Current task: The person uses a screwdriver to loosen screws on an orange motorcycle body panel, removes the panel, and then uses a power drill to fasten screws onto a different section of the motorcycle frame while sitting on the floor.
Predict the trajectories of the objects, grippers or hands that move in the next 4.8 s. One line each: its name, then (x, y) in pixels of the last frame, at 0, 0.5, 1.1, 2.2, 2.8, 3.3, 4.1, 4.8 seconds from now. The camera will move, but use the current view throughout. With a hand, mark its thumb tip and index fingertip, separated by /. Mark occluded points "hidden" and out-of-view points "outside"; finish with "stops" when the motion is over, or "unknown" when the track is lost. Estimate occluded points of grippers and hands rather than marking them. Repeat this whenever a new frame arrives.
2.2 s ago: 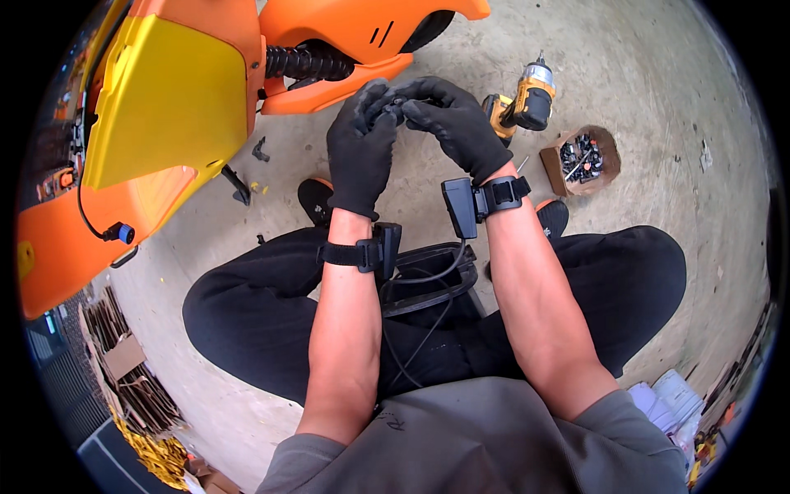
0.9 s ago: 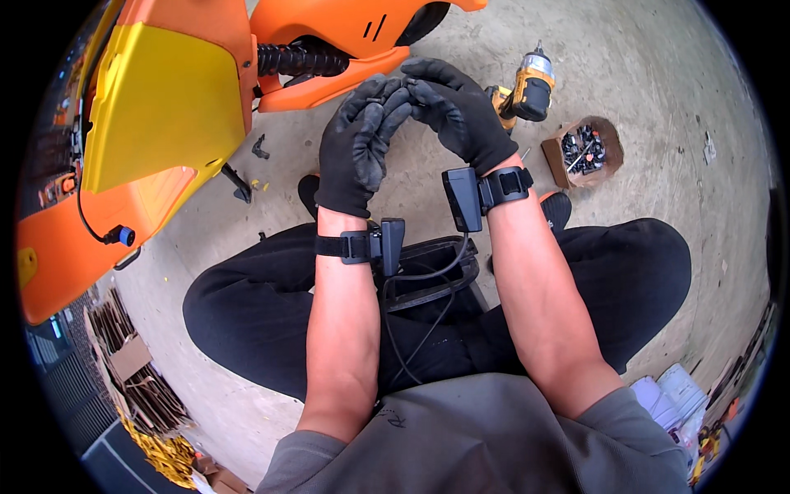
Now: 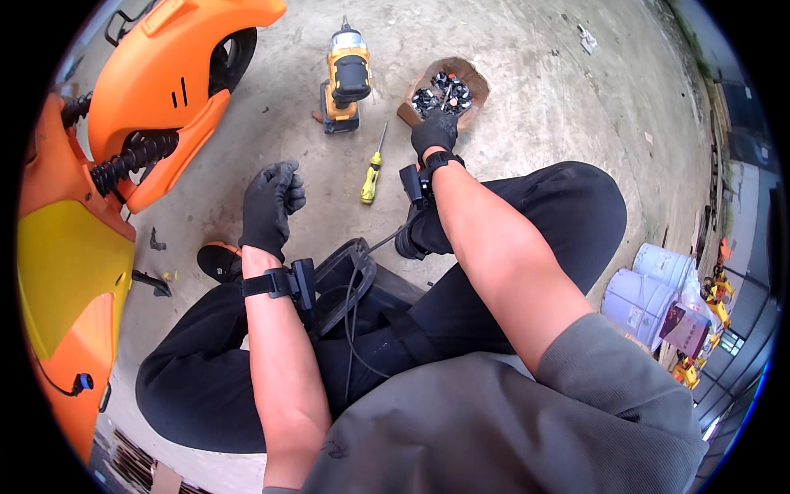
small cardboard box of screws and fasteners: (444, 94) (431, 116) (360, 191) (355, 194) (356, 193) stops
left hand: (288, 166)/(294, 167) (296, 172)/(298, 175) (301, 189)/(309, 189) (326, 201)/(333, 205) (320, 191)/(326, 188) (312, 191)/(320, 189) stops
right hand: (424, 121)/(428, 118) (393, 149)/(397, 143) (378, 195)/(377, 191) (372, 180)/(375, 184) (383, 188)/(388, 186) (378, 203)/(378, 201) (340, 185)/(351, 174) (316, 130)/(314, 122)

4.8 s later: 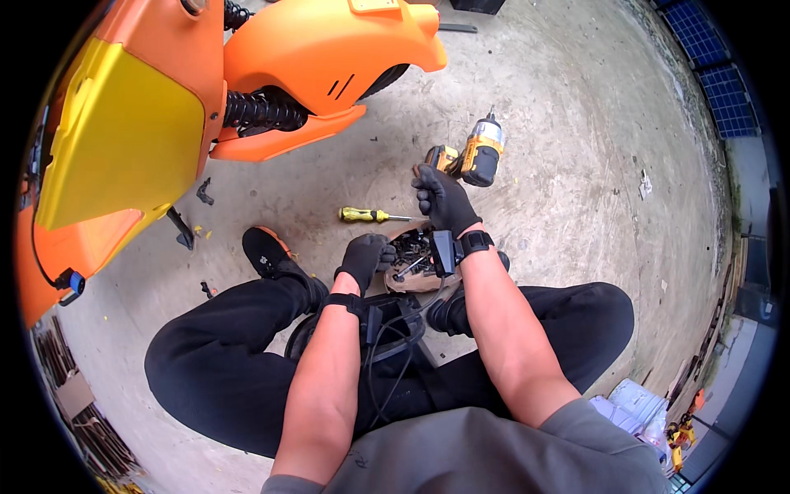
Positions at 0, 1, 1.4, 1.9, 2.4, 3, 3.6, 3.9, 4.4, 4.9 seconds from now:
right hand: (419, 187)/(418, 177) (410, 251)/(438, 236) (390, 265)/(398, 250) (378, 269)/(379, 264) (379, 277)/(380, 277) (380, 280)/(380, 279) (381, 279)/(381, 278) (380, 279)/(381, 278) (403, 267)/(403, 268) (418, 245)/(427, 243)

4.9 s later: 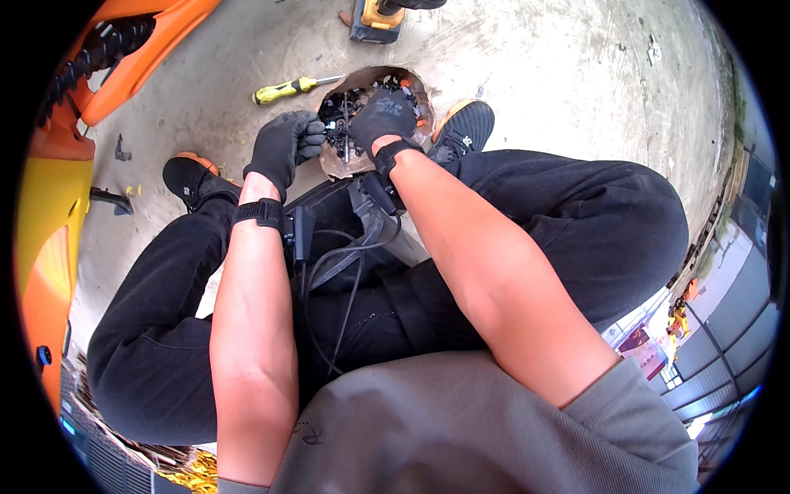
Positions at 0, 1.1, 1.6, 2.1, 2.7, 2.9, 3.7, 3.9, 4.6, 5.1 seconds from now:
yellow and black cordless impact driver: (384, 15) (384, 15) (384, 15) (384, 15) (384, 15) (384, 15) outside outside hidden (306, 240)
left hand: (306, 114)/(316, 114) (310, 112)/(321, 112) (310, 112)/(320, 112) (310, 111)/(319, 111) (305, 85)/(320, 78) (293, 82)/(308, 75) (282, 84)/(292, 64) (274, 84)/(282, 73) (270, 62)/(281, 55) (214, 77)/(232, 58)
right hand: (367, 108)/(379, 103) (372, 112)/(390, 88) (386, 91)/(395, 88) (365, 94)/(357, 88) (331, 72)/(322, 81) (350, 50)/(345, 59) outside outside unknown

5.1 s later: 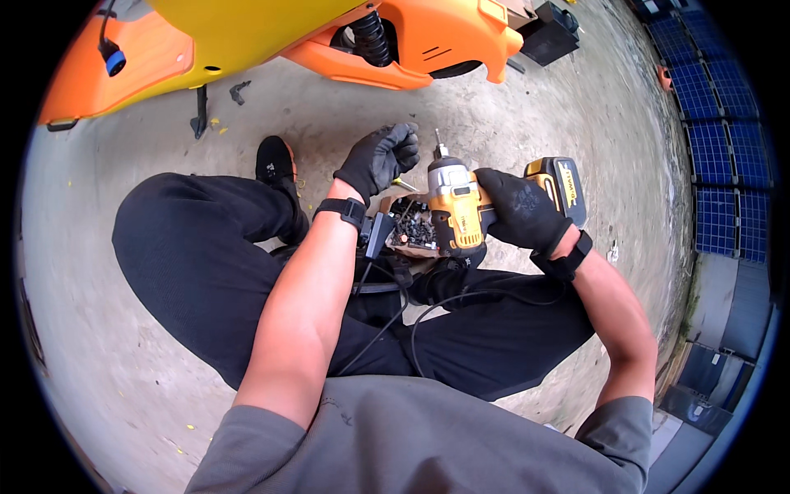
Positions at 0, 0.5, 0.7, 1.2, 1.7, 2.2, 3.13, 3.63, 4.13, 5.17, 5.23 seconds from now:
yellow and black cordless impact driver: (481, 205) (472, 203) (468, 201) (461, 195) (461, 190) (457, 187) (446, 193) (447, 181) (442, 171) (428, 162) (429, 161)
small dark screw: hidden (418, 127) (417, 128) (412, 130) (406, 131) (407, 128) hidden hidden (433, 98) (439, 91) (440, 91)
left hand: (402, 128)/(413, 129) (407, 127)/(422, 129) (410, 129)/(423, 130) (405, 128)/(418, 130) (399, 129)/(413, 130) (399, 127)/(414, 128) (418, 110)/(426, 123) (431, 92)/(439, 107) (430, 101)/(432, 113) (451, 154)/(421, 159) (452, 153)/(423, 159)
right hand: (482, 221)/(478, 182) (476, 214)/(465, 182) (473, 218)/(463, 182) (469, 224)/(460, 180) (467, 215)/(452, 177) (464, 211)/(454, 177) (462, 190)/(453, 164) (458, 191)/(457, 162) (455, 186)/(456, 158) (449, 176)/(450, 152) (451, 175)/(451, 151)

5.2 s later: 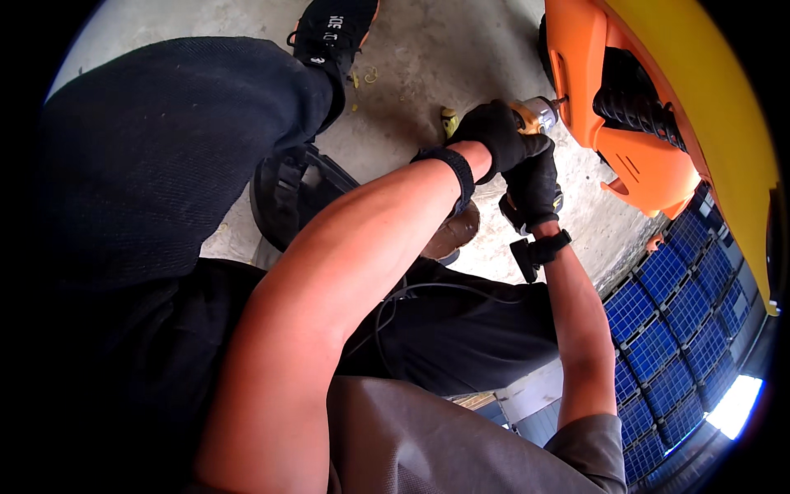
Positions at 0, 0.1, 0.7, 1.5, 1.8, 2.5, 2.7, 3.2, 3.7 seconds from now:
left hand: (544, 145)/(505, 121) (545, 145)/(506, 122) (545, 146)/(505, 127) (546, 145)/(504, 127) (544, 146)/(503, 127) (548, 150)/(506, 124) (547, 150)/(505, 125) (550, 146)/(512, 135) (555, 144)/(515, 136)

